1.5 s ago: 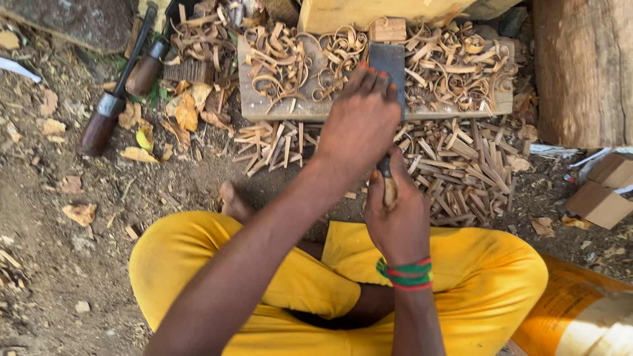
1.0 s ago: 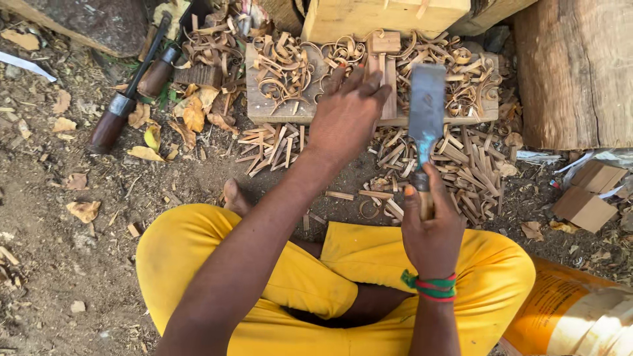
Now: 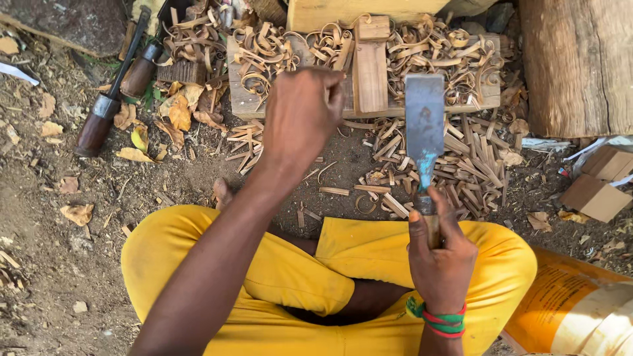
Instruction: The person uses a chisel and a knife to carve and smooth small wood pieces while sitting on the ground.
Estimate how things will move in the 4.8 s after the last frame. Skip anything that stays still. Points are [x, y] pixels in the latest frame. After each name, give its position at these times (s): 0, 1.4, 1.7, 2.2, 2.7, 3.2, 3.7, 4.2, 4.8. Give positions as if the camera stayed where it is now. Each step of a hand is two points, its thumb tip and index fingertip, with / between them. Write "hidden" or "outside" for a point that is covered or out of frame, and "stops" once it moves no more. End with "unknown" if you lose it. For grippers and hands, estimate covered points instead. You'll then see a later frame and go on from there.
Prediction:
wide flat chisel with wooden handle: [425, 158] [390, 169] [390, 167] [391, 167] [392, 171] [380, 172] [380, 170] [378, 157] [426, 139]
thin small wood strip: [343, 56] [356, 60] [358, 60] [367, 59] [369, 59] [369, 58] [370, 58] [373, 63] [373, 63]
left hand: [325, 91]/[339, 88] [361, 102]/[360, 77] [357, 102]/[363, 79] [355, 94]/[369, 78] [337, 98]/[368, 75] [339, 100]/[368, 74] [343, 99]/[369, 72] [374, 147]/[372, 124] [335, 91]/[359, 64]
right hand: [413, 215]/[430, 192] [377, 220]/[396, 191] [377, 218]/[396, 188] [378, 218]/[396, 188] [382, 227]/[399, 197] [373, 225]/[389, 199] [374, 226]/[384, 197] [370, 212]/[385, 181] [400, 196]/[416, 168]

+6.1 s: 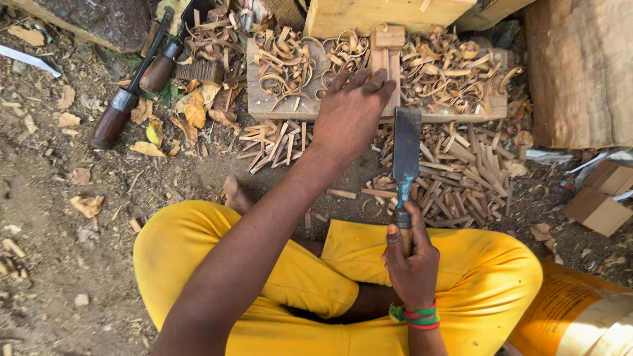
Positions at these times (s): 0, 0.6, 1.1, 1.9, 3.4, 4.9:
wide flat chisel with wooden handle: [405, 180] [404, 180] [407, 179] [406, 179] [413, 176] [394, 198]
right hand: [390, 228]/[403, 204] [389, 227]/[402, 203] [392, 228]/[405, 202] [390, 227]/[406, 202] [395, 224]/[412, 200] [389, 250]/[401, 225]

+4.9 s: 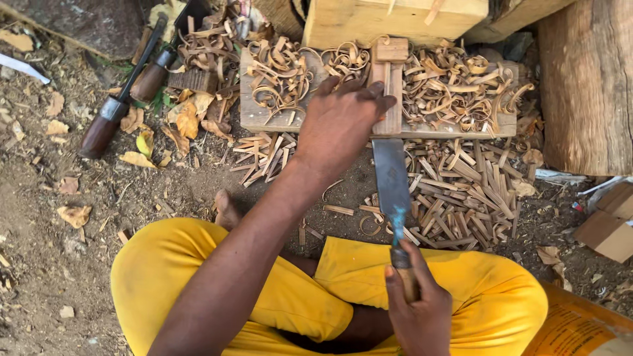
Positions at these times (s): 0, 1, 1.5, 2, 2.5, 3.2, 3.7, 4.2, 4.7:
wide flat chisel with wooden handle: [396, 213] [419, 203] [387, 208] [412, 198] [406, 197] [396, 196] [396, 196] [395, 192] [387, 137]
left hand: [356, 118]/[389, 106] [367, 115]/[388, 101] [355, 118]/[389, 97] [349, 108]/[391, 94] [349, 123]/[389, 98] [352, 120]/[388, 100] [355, 117]/[387, 101] [394, 182]/[395, 152] [387, 131]/[393, 123]
right hand: [388, 268]/[402, 242] [406, 261]/[421, 235] [376, 258]/[391, 234] [399, 256]/[418, 229] [393, 254]/[411, 224] [386, 252]/[402, 225] [387, 252]/[402, 220] [385, 248]/[399, 216] [377, 192]/[392, 157]

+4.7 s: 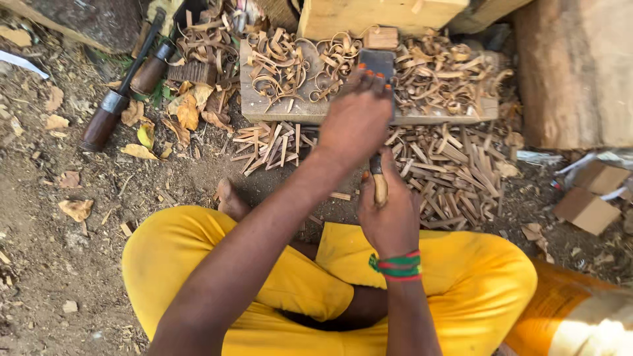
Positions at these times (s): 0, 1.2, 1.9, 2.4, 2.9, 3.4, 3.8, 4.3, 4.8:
wide flat chisel with wooden handle: [378, 127] [393, 194] [395, 195] [392, 194] [393, 194] [393, 185] [388, 179] stops
left hand: [377, 121]/[382, 114] [355, 105]/[372, 91] [348, 107]/[371, 94] [368, 109]/[365, 94] [354, 101]/[372, 91] [342, 105]/[372, 90] [344, 111]/[372, 91] [348, 112]/[372, 90] [349, 111]/[373, 88]
right hand: [370, 178]/[383, 145] [382, 239]/[395, 217] [383, 243]/[397, 220] [381, 242]/[394, 219] [381, 242]/[395, 220] [383, 236]/[396, 212] [380, 231]/[394, 205] stops

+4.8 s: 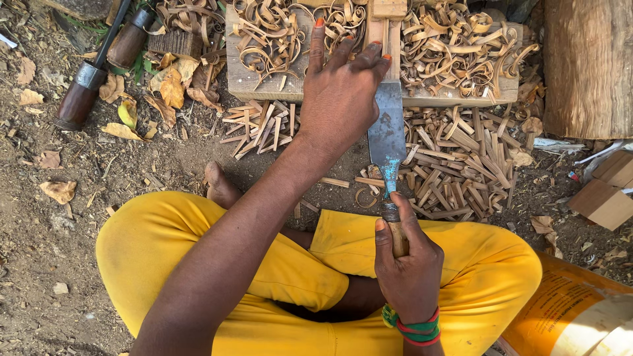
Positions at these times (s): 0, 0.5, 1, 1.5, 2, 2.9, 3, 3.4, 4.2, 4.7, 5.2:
wide flat chisel with wooden handle: [389, 165] [389, 165] [400, 160] [384, 171] [387, 103] [400, 167] [398, 167] [397, 168] [390, 164] stops
left hand: [353, 89]/[381, 63] [353, 88]/[380, 64] [356, 91]/[380, 62] [386, 152]/[389, 121] [380, 95]/[384, 79] [349, 89]/[373, 72] [356, 86]/[374, 71] [347, 85]/[380, 69] stops
right hand: [380, 221]/[395, 194] [380, 220]/[393, 195] [396, 213]/[407, 189] [374, 221]/[392, 192] [374, 158]/[392, 124] [387, 218]/[403, 195] [383, 220]/[402, 194] stops

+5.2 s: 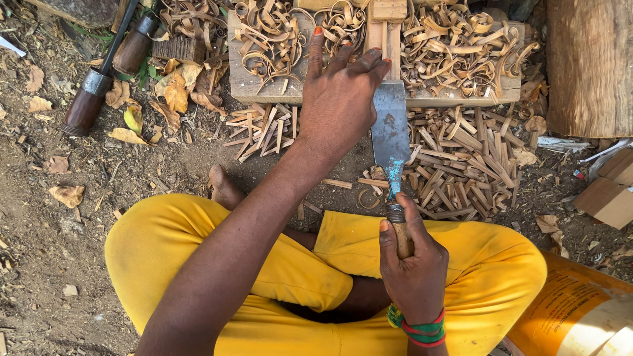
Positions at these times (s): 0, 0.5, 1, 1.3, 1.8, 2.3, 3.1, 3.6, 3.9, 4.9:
wide flat chisel with wooden handle: [394, 165] [394, 165] [395, 166] [407, 162] [410, 160] [391, 168] [389, 103] [434, 160] [406, 167] [398, 160]
thin small wood strip: [385, 44] [385, 43] [385, 43] [385, 43] [381, 43] [385, 48] [389, 42] [392, 38] [383, 41] [360, 36]
left hand: [351, 89]/[382, 65] [350, 90]/[383, 66] [353, 92]/[384, 67] [358, 99]/[382, 65] [358, 96]/[379, 66] [390, 155]/[391, 129] [388, 92]/[393, 86] [374, 85]/[396, 58] [363, 85]/[382, 67] [332, 64]/[342, 57]
right hand: [383, 223]/[400, 195] [385, 223]/[401, 195] [387, 221]/[402, 196] [407, 214]/[420, 191] [414, 211]/[424, 187] [386, 220]/[401, 187] [378, 157]/[395, 119] [418, 209]/[431, 184] [395, 218]/[410, 192] [384, 211]/[400, 186]

